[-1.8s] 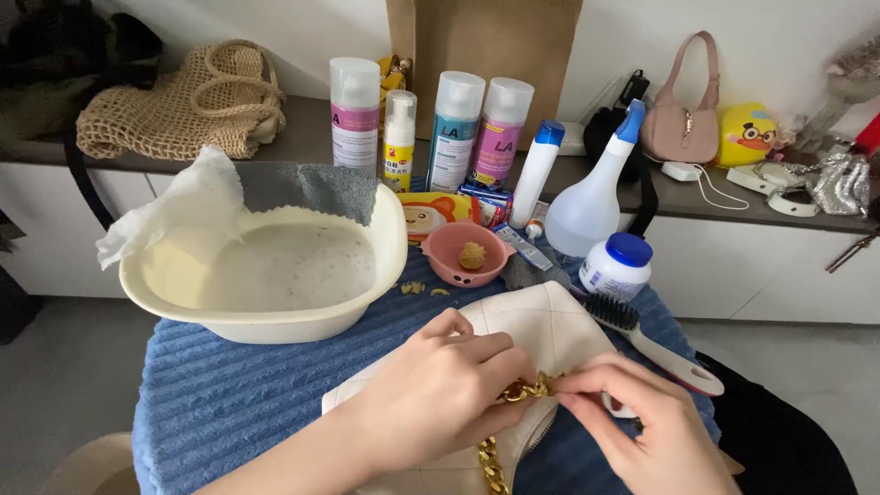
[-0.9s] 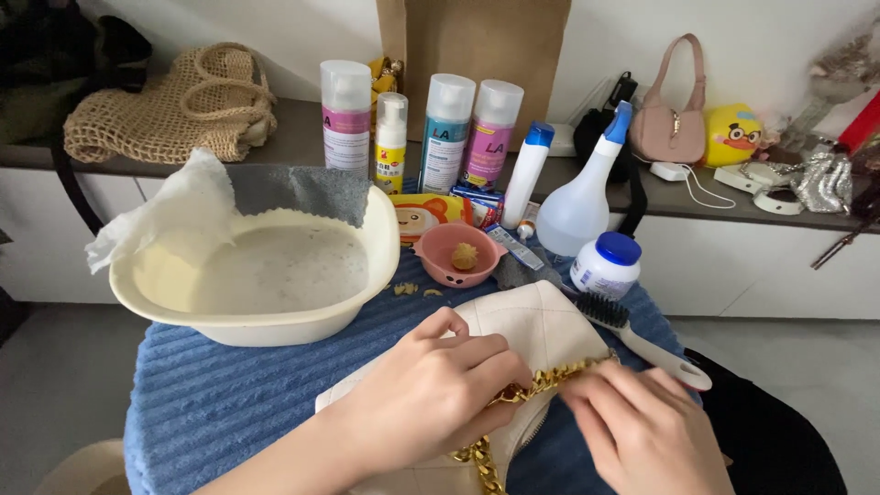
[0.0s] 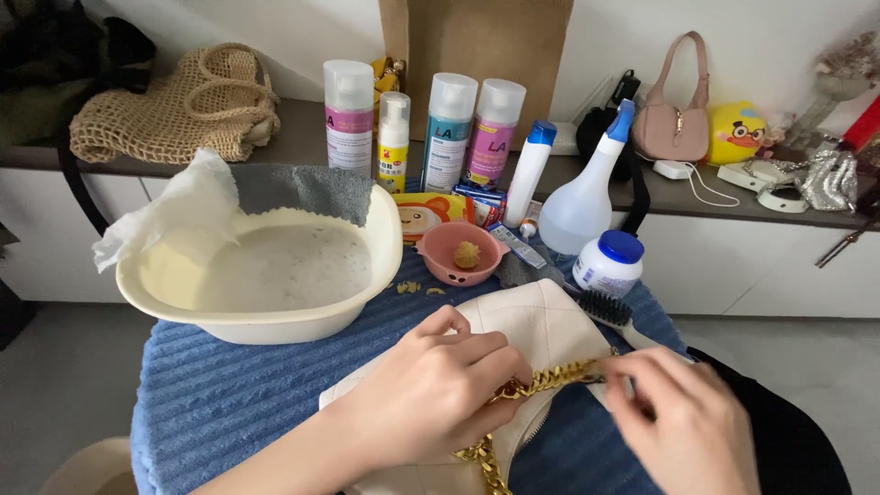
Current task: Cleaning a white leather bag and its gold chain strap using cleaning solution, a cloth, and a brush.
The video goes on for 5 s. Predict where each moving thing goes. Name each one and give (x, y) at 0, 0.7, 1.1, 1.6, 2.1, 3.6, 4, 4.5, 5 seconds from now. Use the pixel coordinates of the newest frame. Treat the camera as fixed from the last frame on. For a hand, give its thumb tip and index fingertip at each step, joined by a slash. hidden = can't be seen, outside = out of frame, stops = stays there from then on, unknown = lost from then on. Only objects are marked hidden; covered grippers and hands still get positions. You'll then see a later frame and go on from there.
small yellowish cleaning wad: (597, 366) (610, 353) (608, 359) (623, 354) (618, 356) (624, 354) hidden hidden hidden
left hand: (520, 400)/(515, 380) (520, 399)/(511, 383) (524, 404)/(514, 387) (521, 398)/(509, 384) (498, 400)/(485, 385) (608, 374)/(583, 373) (600, 356)/(581, 373) (603, 357)/(587, 378) (611, 363)/(588, 380)
right hand: (612, 377)/(612, 374) (620, 360)/(617, 362) (621, 373)/(617, 369) (640, 370)/(638, 365) (633, 367)/(627, 358) (634, 368)/(629, 358) (627, 374)/(623, 364) stops

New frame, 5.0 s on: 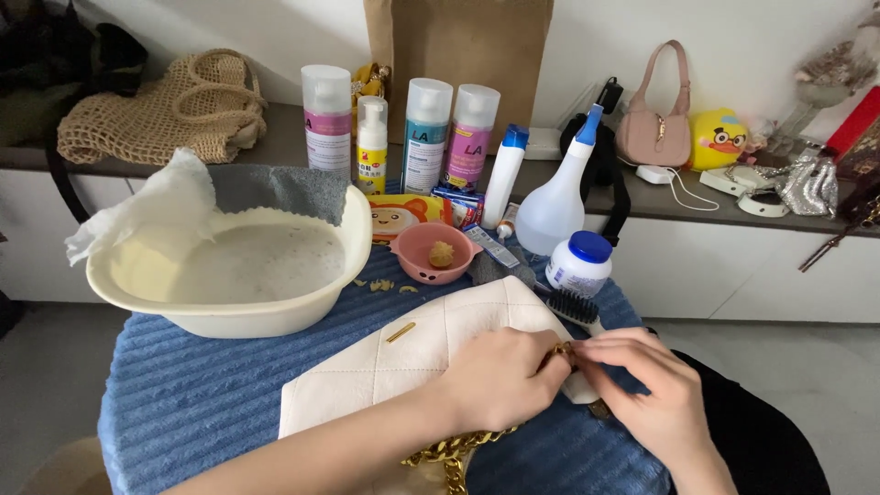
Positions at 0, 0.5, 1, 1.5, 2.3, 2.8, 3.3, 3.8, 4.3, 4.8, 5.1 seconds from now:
white quilted leather bag with gold chain strap: (429, 385) (429, 385) (430, 385) (430, 386) (425, 389) (426, 397) (427, 403) (428, 392) (407, 408) (374, 413) (368, 404)
small yellowish cleaning wad: hidden hidden hidden hidden hidden (576, 367) (575, 367) (542, 405) (530, 446) hidden hidden
left hand: (565, 355)/(547, 373) (558, 351)/(550, 368) (560, 353)/(548, 380) (561, 355)/(549, 383) (554, 357)/(587, 369) (551, 359)/(518, 388) (484, 347)/(477, 323) outside outside/(456, 445) outside/(355, 468) outside
right hand: (577, 366)/(578, 351) (574, 359)/(576, 354) (575, 365)/(577, 356) (575, 363)/(576, 358) (578, 366)/(578, 370) (582, 381)/(584, 381) (582, 382)/(584, 366) (548, 414)/(548, 410) (549, 460)/(537, 461) (433, 477)/(421, 480) (419, 470)/(419, 472)

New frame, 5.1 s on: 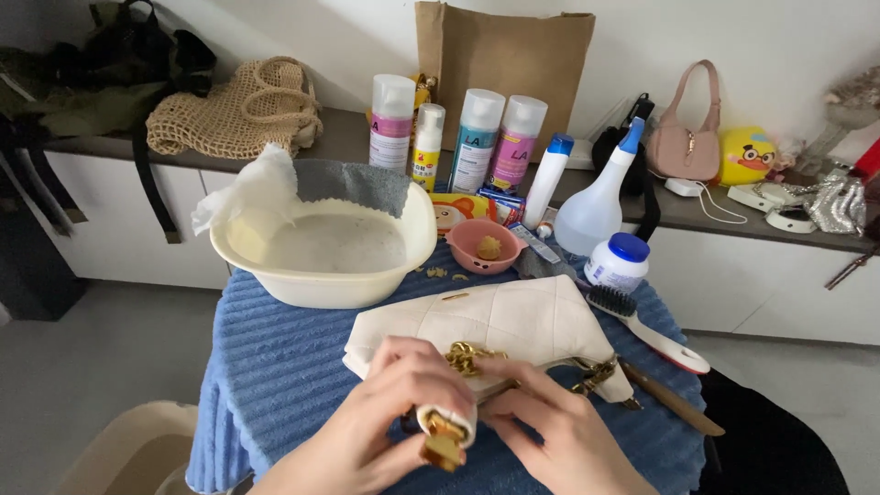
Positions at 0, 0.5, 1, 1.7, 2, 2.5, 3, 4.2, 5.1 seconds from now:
white quilted leather bag with gold chain strap: (476, 340) (471, 338) (476, 352) (474, 362) (471, 366) (472, 364) (468, 361) (459, 357) (463, 351)
small yellowish cleaning wad: hidden hidden hidden hidden hidden hidden hidden (615, 419) (600, 381)
left hand: (460, 443)/(463, 418) (423, 464)/(449, 452) (330, 357)/(344, 335) (406, 443)/(419, 417) (443, 484)/(476, 471) (630, 426)/(622, 436) (603, 400)/(605, 410) (607, 389)/(596, 392) (586, 389)/(593, 384)
right hand: (489, 419)/(489, 420) (498, 393)/(492, 393) (604, 455)/(584, 454) (631, 358)/(618, 357) (609, 339)/(599, 346) (654, 421)/(639, 418) (616, 463)/(607, 462) (621, 435)/(609, 414) (601, 389)/(600, 382)

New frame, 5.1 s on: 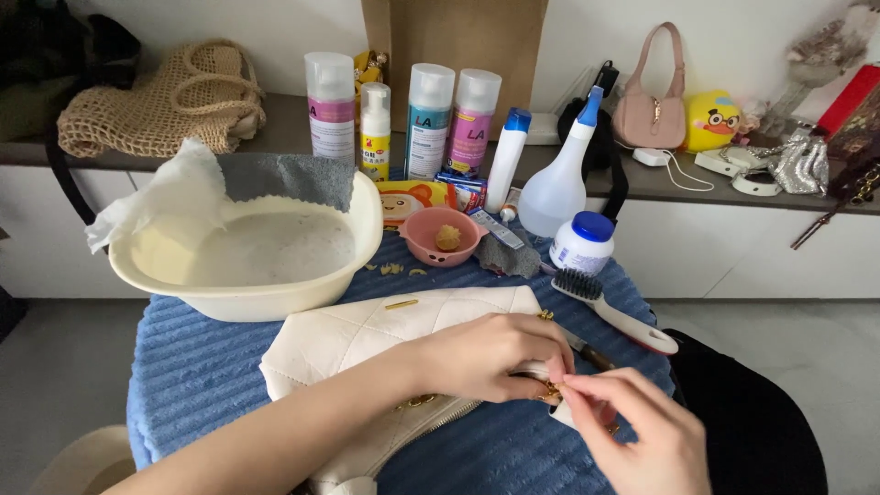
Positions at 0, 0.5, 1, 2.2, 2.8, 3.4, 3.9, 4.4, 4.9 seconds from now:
right hand: (562, 393)/(561, 385) (569, 412)/(557, 394) (558, 411)/(556, 393) (543, 423)/(529, 398) (536, 413)/(528, 393) (534, 412)/(534, 394) (563, 387)/(558, 380) (570, 401)/(565, 388) (552, 406)/(554, 395)

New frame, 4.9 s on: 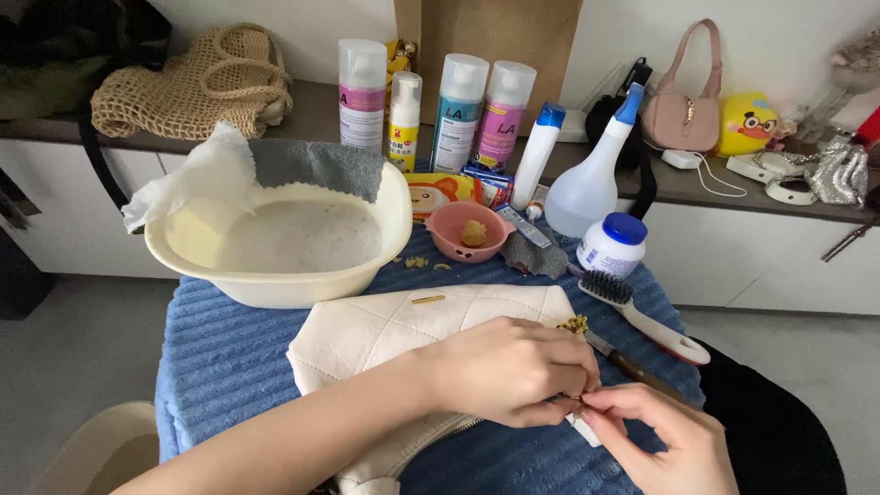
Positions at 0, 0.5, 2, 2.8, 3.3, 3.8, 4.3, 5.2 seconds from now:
small yellowish cleaning wad: (580, 401) hidden hidden (582, 405) (595, 390) (460, 242) hidden hidden
left hand: (573, 406)/(574, 392) (579, 399)/(573, 388) (583, 403)/(574, 388) (572, 422)/(573, 397) (576, 400)/(578, 397) (576, 420)/(592, 393) (551, 423)/(586, 380) (553, 431)/(575, 393)
right hand: (583, 413)/(586, 401) (580, 411)/(586, 399) (588, 399)/(593, 389) (587, 409)/(596, 393) (603, 398)/(599, 382) (474, 249)/(460, 238) (421, 261)/(409, 266) (531, 261)/(541, 264)

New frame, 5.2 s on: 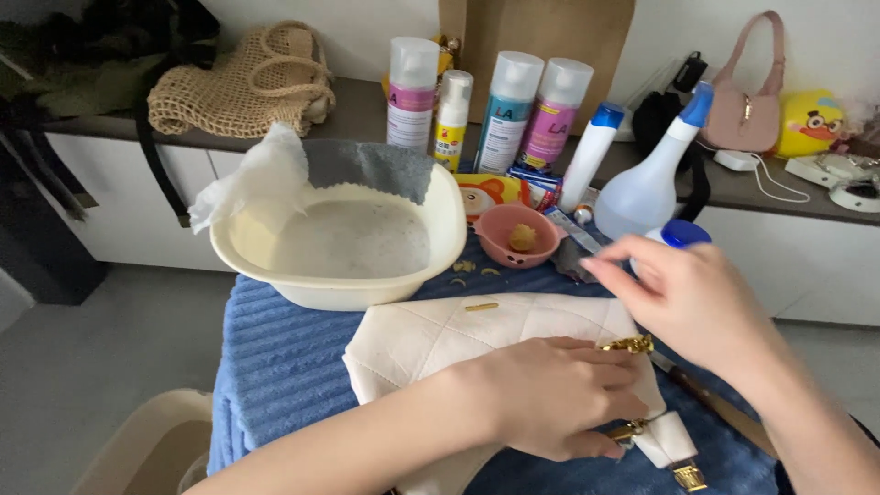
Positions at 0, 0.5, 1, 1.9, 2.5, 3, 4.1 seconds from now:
white quilted leather bag with gold chain strap: (492, 371) (518, 380) (520, 398) (525, 415) (564, 434) (554, 396) (565, 379)
left hand: (617, 454)/(639, 413) outside outside outside (397, 464)/(377, 440) (445, 396)/(451, 385) (436, 293)/(401, 257)
right hand: (596, 273)/(605, 276) (692, 405)/(684, 393) (631, 438)/(655, 354) (663, 464)/(669, 401) (720, 489)/(724, 435) (707, 460)/(711, 418) (827, 424)/(781, 357)

